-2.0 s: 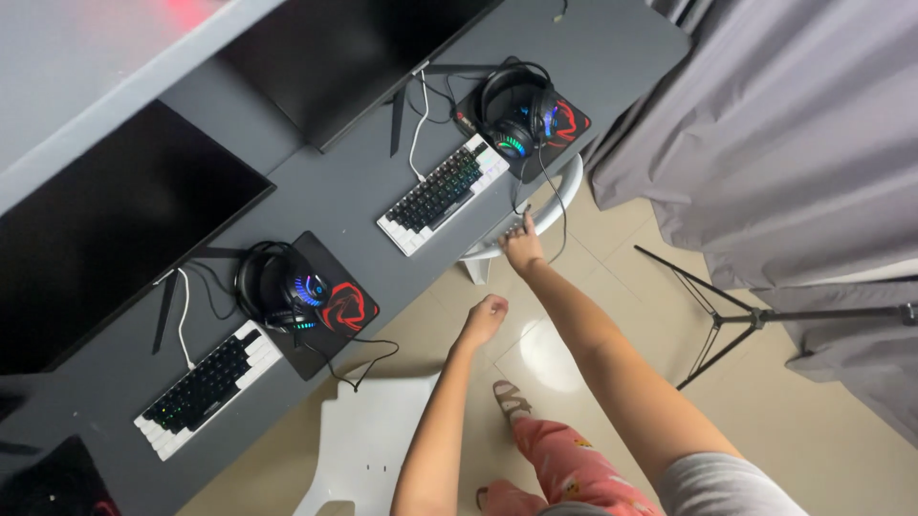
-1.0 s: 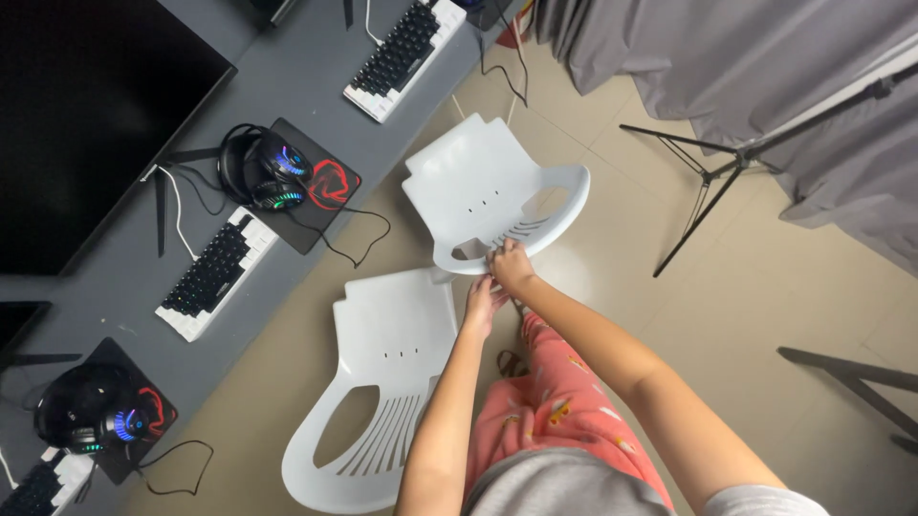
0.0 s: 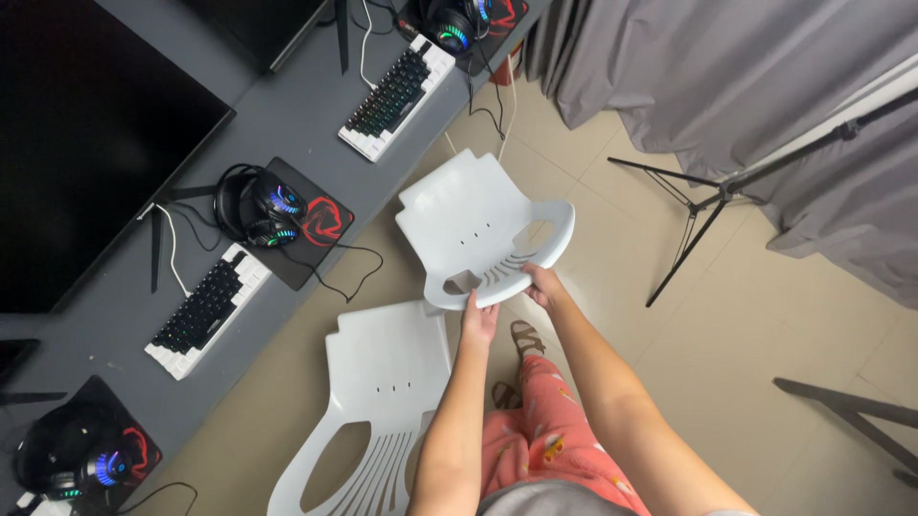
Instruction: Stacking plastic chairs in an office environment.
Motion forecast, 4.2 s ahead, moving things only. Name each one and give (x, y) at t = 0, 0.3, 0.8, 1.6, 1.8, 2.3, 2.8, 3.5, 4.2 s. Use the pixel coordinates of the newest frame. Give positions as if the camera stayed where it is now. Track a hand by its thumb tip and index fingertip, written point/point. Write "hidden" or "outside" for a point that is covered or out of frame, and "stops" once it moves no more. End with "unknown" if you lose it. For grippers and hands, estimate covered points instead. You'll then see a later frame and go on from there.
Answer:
white plastic chair: (480, 235) (478, 232) (486, 206) (529, 301) (516, 302) (499, 293) (521, 313) (493, 313) (465, 289)
white plastic chair: (379, 401) (379, 401) (379, 401) (379, 401) (379, 401) (379, 401) (379, 401) (360, 337) (335, 361)
left hand: (473, 288)/(483, 284) (476, 288)/(476, 284) (478, 292)/(474, 285) (502, 353)/(501, 345) (488, 354)/(488, 349) (462, 349)/(462, 340) (427, 374)/(430, 367) (380, 393)/(386, 387) (347, 454)/(352, 449)
right hand: (521, 264)/(519, 261) (519, 268)/(516, 263) (526, 269)/(523, 260) (553, 344)/(551, 342) (544, 354)/(538, 364) (523, 333)/(512, 324) (521, 351)/(514, 345) (509, 339)/(501, 327) (485, 294)/(482, 283)

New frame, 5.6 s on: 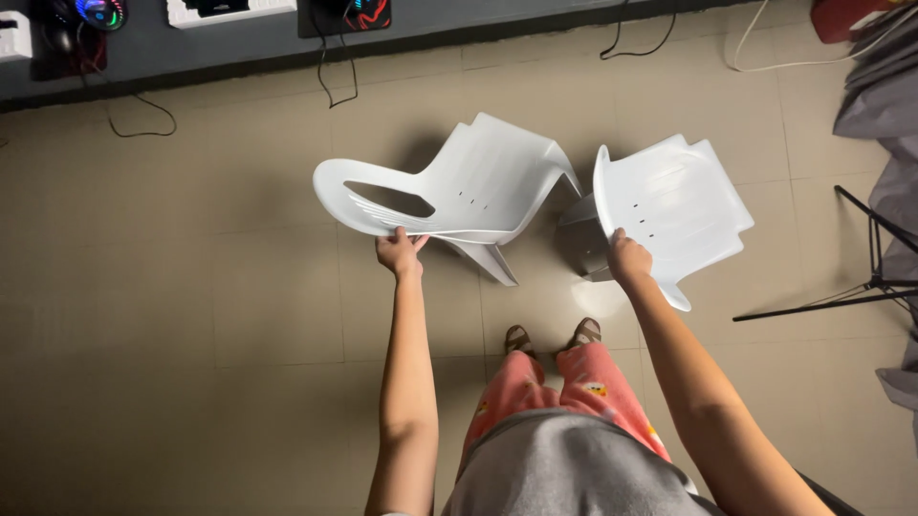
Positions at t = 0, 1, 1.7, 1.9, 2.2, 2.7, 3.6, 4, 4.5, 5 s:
white plastic chair: (654, 218) (553, 337) stops
white plastic chair: (456, 198) (136, 451) outside outside outside outside outside outside hidden hidden
left hand: (401, 227)/(401, 232) (243, 361)/(233, 375) (227, 509)/outside outside outside outside outside outside unknown
right hand: (615, 241)/(618, 242) (292, 407)/(271, 382) outside outside outside (0, 510)/(6, 507) outside outside unknown

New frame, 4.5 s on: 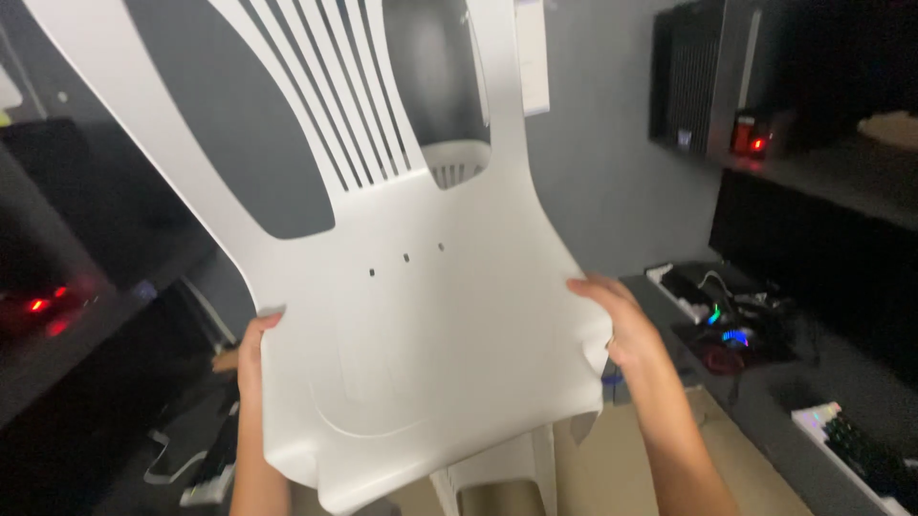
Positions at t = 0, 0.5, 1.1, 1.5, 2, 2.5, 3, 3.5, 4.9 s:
white plastic chair: (409, 265) (412, 241) (428, 284) (433, 313) (448, 324) (454, 280) (454, 280) hidden hidden
left hand: (279, 316)/(319, 306) (318, 290)/(349, 291) (343, 326)/(355, 330) (358, 358)/(370, 366) (385, 382)/(370, 362) (487, 410)/(477, 379) outside outside unknown
right hand: (577, 282)/(562, 279) (536, 275)/(542, 276) (532, 317)/(525, 321) (529, 357)/(530, 367) (532, 363)/(547, 354) (539, 410)/(548, 377) outside unknown

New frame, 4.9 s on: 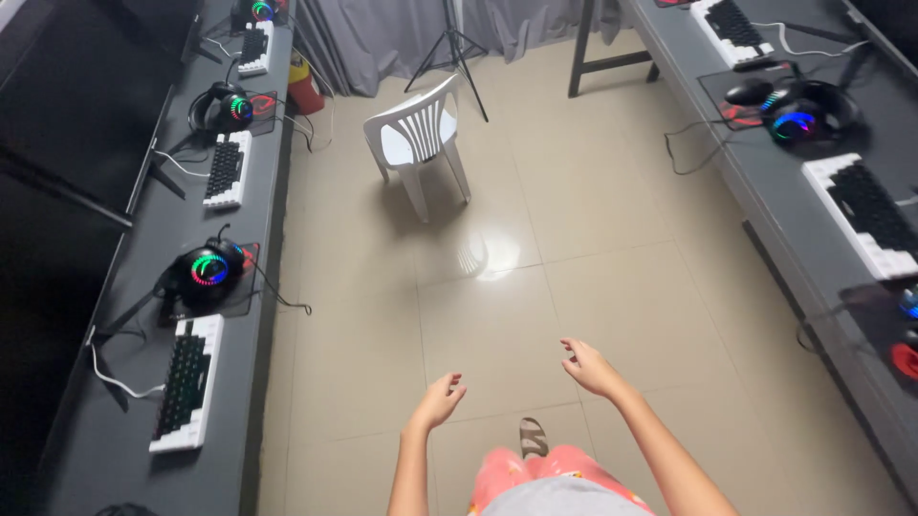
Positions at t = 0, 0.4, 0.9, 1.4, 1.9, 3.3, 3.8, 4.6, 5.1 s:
white plastic chair: (419, 143) (419, 143) (419, 143) (464, 106) (441, 101) (404, 340) (466, 458) outside outside
left hand: (464, 387)/(459, 375) (444, 362)/(441, 360) (448, 260)/(447, 265) (474, 201)/(473, 209) (470, 194)/(467, 199) (429, 405)/(422, 405) (545, 513)/(532, 513) (674, 501)/outside outside
right hand: (563, 363)/(562, 341) (536, 314)/(534, 304) (526, 220)/(525, 211) (522, 181)/(509, 177) (505, 182)/(496, 183) (356, 337)/(355, 355) outside outside outside

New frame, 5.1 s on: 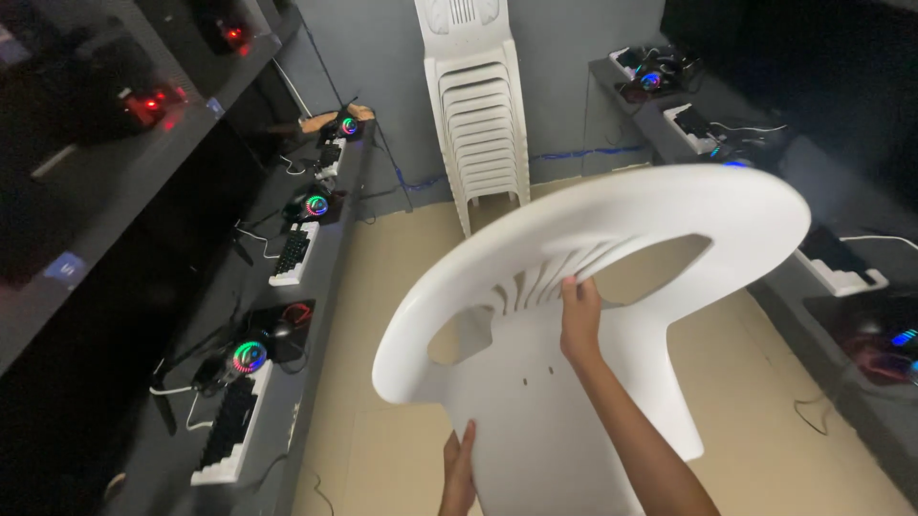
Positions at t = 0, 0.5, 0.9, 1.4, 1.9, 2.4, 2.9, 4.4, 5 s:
white plastic chair: (559, 351) (547, 280) (512, 310) (505, 328) (484, 209) (469, 105) (477, 55) (432, 6) (437, 2)
left hand: (473, 425)/(469, 415) (468, 357)/(468, 349) (447, 372)/(445, 358) (426, 381)/(428, 369) (398, 293)/(398, 276) (349, 149)/(378, 158) (337, 101)/(363, 109) (335, 37)/(357, 43) (341, 29)/(366, 23)
right hand: (569, 277)/(562, 275) (574, 198)/(572, 191) (576, 337)/(571, 340) (573, 367)/(578, 375) (597, 269)/(592, 266) (628, 133)/(624, 132) (651, 21)/(640, 36) (560, 10)/(546, 24) (567, 0)/(549, 15)

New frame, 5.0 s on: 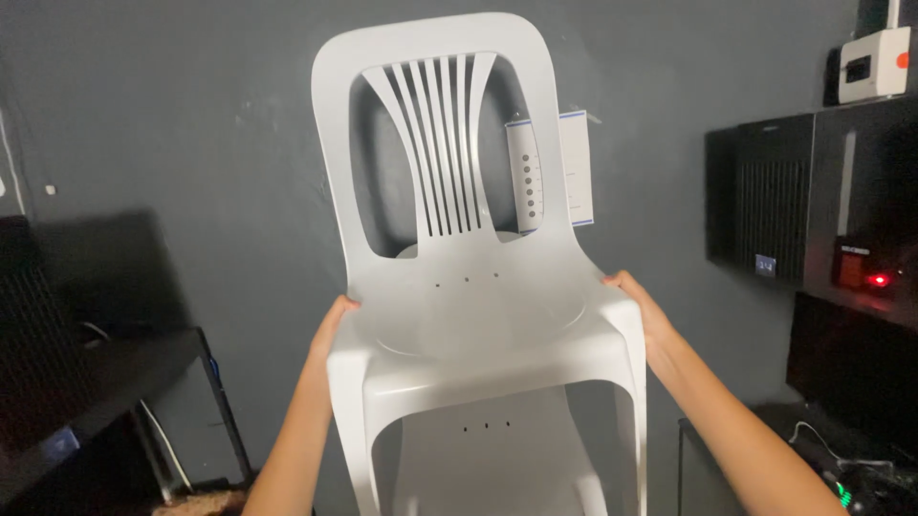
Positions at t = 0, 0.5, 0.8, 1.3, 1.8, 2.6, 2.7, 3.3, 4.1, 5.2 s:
white plastic chair: (468, 281) (471, 323) (471, 366) (483, 411) (493, 436) (495, 412) (495, 413) (493, 416) (488, 412) (479, 387)
left hand: (358, 305)/(386, 298) (370, 349)/(392, 342) (375, 396)/(390, 396) (398, 491)/(408, 489) (405, 480)/(399, 458) (415, 438)/(396, 427) (416, 439)/(397, 428) (413, 443)/(395, 439) (408, 444)/(391, 440) (476, 468)/(467, 468)
right hand: (607, 282)/(586, 294) (593, 324)/(579, 335) (585, 375)/(572, 382) (578, 453)/(573, 454) (583, 474)/(597, 477) (574, 437)/(589, 409) (574, 438)/(589, 411) (571, 443)/(586, 416) (563, 448)/(578, 420) (514, 459)/(519, 451)

